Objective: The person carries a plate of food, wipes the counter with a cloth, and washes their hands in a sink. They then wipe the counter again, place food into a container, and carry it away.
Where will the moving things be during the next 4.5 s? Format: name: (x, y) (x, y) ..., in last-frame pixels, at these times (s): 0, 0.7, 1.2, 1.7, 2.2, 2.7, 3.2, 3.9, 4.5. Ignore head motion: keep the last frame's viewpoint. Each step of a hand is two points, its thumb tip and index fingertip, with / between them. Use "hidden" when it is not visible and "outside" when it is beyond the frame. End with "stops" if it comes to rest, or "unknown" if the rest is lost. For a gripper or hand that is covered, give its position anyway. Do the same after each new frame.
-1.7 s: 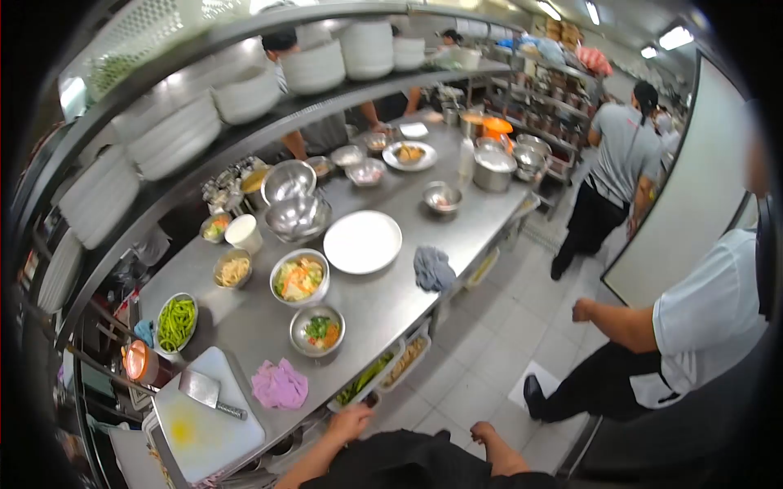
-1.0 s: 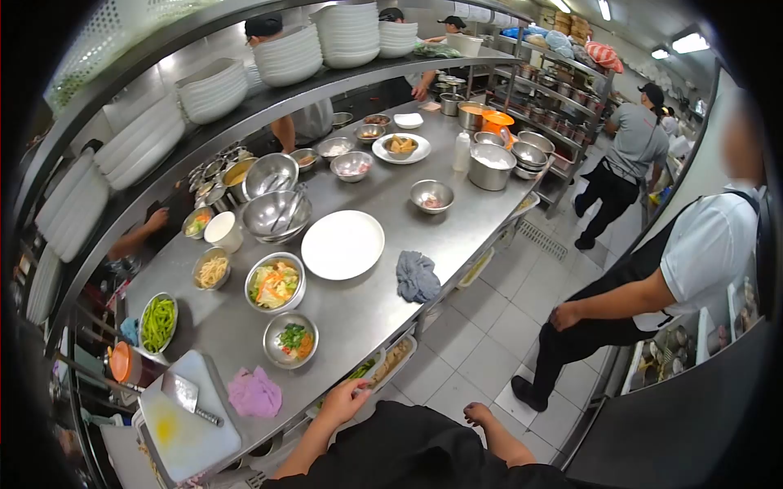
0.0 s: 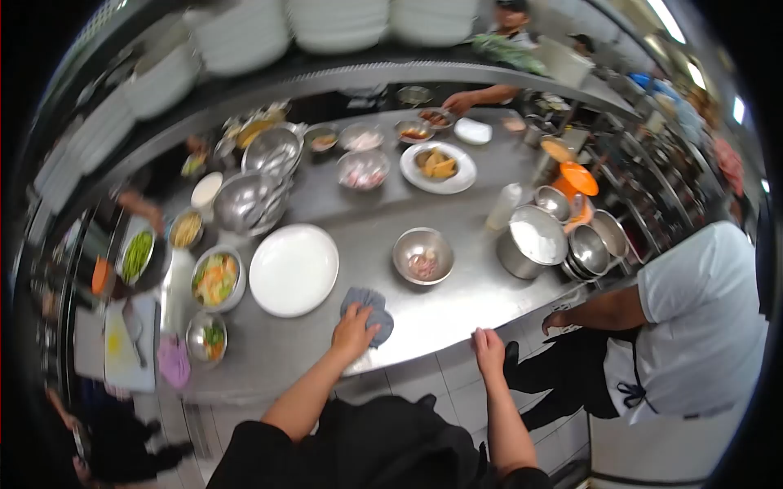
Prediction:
blue-grey cloth: (367, 314) (357, 289) (361, 282) (360, 282) (359, 283) (360, 281) (359, 281) (361, 284) (363, 288)
left hand: (377, 325)/(370, 306) (371, 305)/(364, 288) (372, 285)/(360, 272) stops
right hand: (478, 328)/(475, 333) (362, 308)/(349, 304) (438, 316)/(431, 317) (441, 312)/(431, 316) (438, 314)/(430, 316) (437, 311)/(429, 315) stops

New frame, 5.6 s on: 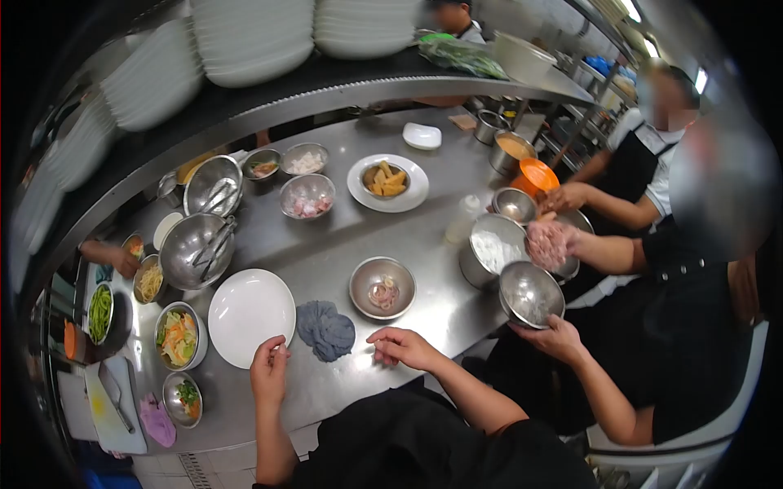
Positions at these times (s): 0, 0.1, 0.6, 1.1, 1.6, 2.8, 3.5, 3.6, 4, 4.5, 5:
left hand: (283, 346)/(280, 336) (293, 351)/(293, 343) (338, 365)/(339, 365) stops
right hand: (377, 341)/(369, 339) (377, 348)/(369, 346) (401, 346)/(395, 345) (400, 348)/(394, 347) (402, 349)/(397, 351) (397, 350)/(392, 354) stops

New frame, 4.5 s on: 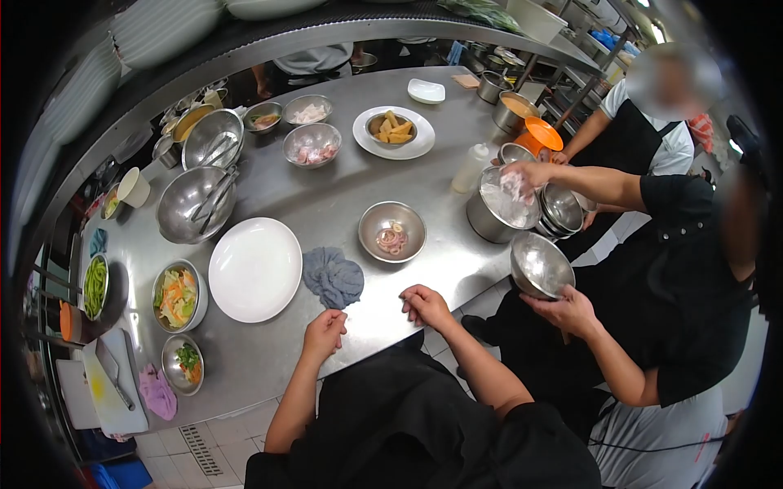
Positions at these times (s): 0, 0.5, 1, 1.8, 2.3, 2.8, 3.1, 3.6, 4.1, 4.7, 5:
empty steel bowl: hidden hidden hidden (138, 250) (138, 250) (138, 250) (149, 247) (111, 241) (314, 336) (402, 307) (477, 267)
left hand: (344, 313)/(345, 316) (343, 314)/(345, 316) (345, 314)/(346, 316) (344, 313)/(345, 315) (335, 318)/(338, 319) (121, 281)/(129, 283) (134, 256)/(142, 268) (96, 262)/(101, 262) (263, 325)/(266, 331) (341, 302)/(345, 279) (356, 286)/(360, 267)
right hand: (408, 292)/(402, 296) (407, 291)/(401, 295) (407, 289)/(406, 299) (408, 292)/(402, 292) (373, 308)/(372, 316) (353, 305)/(356, 315) (360, 299)/(357, 307) (358, 308)/(354, 314) (344, 331)/(355, 338) (427, 325)/(431, 336) (504, 285)/(503, 295)

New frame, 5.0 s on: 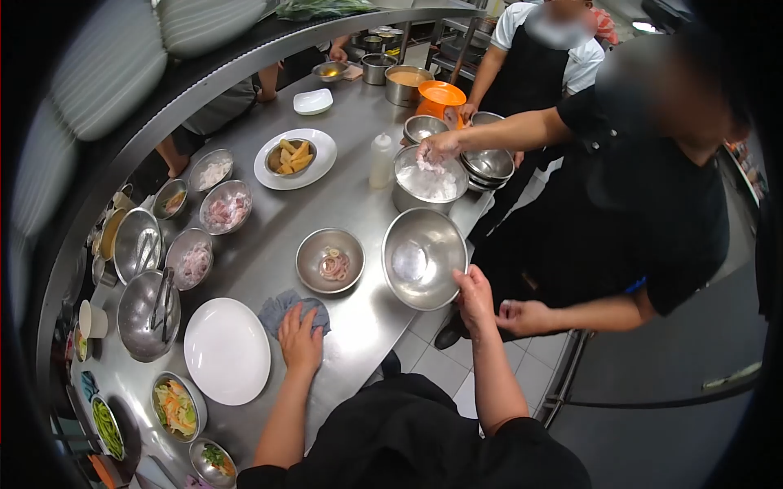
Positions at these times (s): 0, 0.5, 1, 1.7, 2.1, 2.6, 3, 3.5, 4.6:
blue-grey cloth: (294, 315) (299, 319) (300, 324) (295, 324) (294, 331) (292, 323) (293, 310) (285, 321) (268, 469)
empty steel bowl: (425, 258) (478, 214) (489, 162) (486, 157) (486, 157) (486, 157) (486, 157) hidden hidden
small steel bowl with amber sauce: (329, 71) (329, 71) (329, 71) (329, 71) (329, 71) (329, 71) (370, 96) (359, 93) outside
left hand: (320, 327)/(315, 308) (321, 317)/(310, 302) (320, 315)/(307, 305) (317, 319)/(308, 305) (316, 331)/(314, 316) (316, 328)/(308, 312) (315, 320)/(302, 307) (317, 326)/(297, 318) outside
right hand: (456, 267)/(460, 277) (497, 234)/(494, 241) (498, 182)/(492, 182) (386, 288)/(383, 294) (376, 295)/(379, 302) (398, 100)/(400, 96) (375, 116)/(373, 104) (371, 103)/(374, 98) outside

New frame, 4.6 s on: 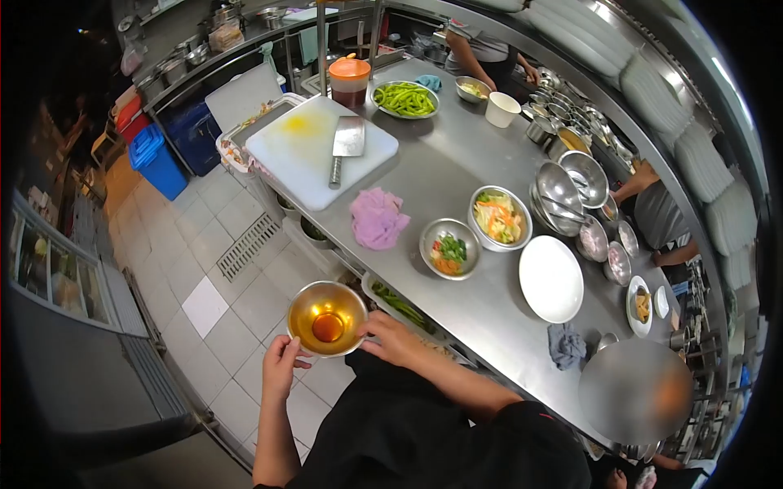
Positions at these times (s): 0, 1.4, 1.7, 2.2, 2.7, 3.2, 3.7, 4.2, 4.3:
small steel bowl with amber sauce: (327, 319) (176, 119) (192, 83) (244, 49) (306, 30) (337, 14) outside (340, 29) (336, 29)
left hand: (293, 336)/(299, 340) (160, 172)/(158, 181) (149, 209)/(146, 215) (210, 103)/(207, 106) (268, 68)/(263, 73) (278, 85)/(277, 88) (307, 58)/(307, 60) (335, 43)/(337, 45) (338, 39)/(340, 41)
right hand: (364, 342)/(361, 330) (185, 115)/(187, 118) (200, 79)/(202, 82) (248, 50)/(248, 53) (309, 33)/(308, 35) (343, 16)/(343, 17) outside (343, 26)/(344, 28) (341, 25)/(342, 27)

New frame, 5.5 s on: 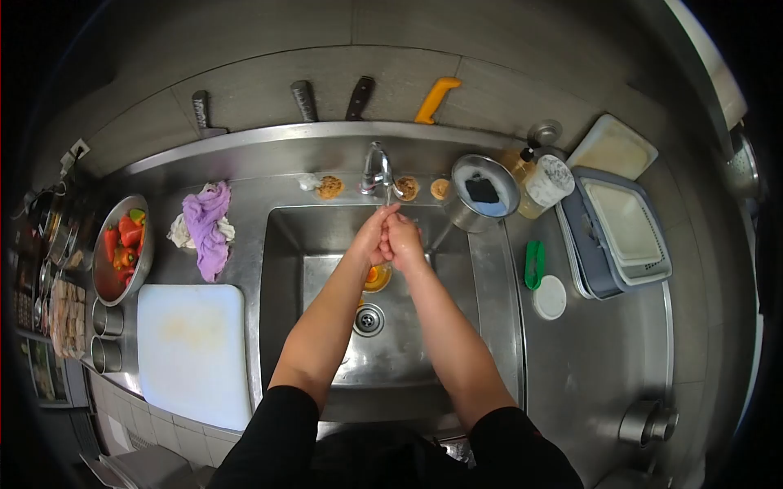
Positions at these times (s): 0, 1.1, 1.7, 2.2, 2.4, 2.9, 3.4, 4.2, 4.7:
left hand: (387, 199)/(402, 216) (399, 207)/(397, 205) (328, 295)/(326, 303) (293, 356)/(298, 337) (268, 377)/(265, 359) (159, 475)/(155, 470) outside unknown
right hand: (387, 207)/(377, 216) (394, 208)/(379, 218) (395, 191)/(399, 191) (374, 289)/(374, 280) (275, 358)/(273, 343) outside outside (107, 447)/(108, 448) (93, 426)/(95, 426)

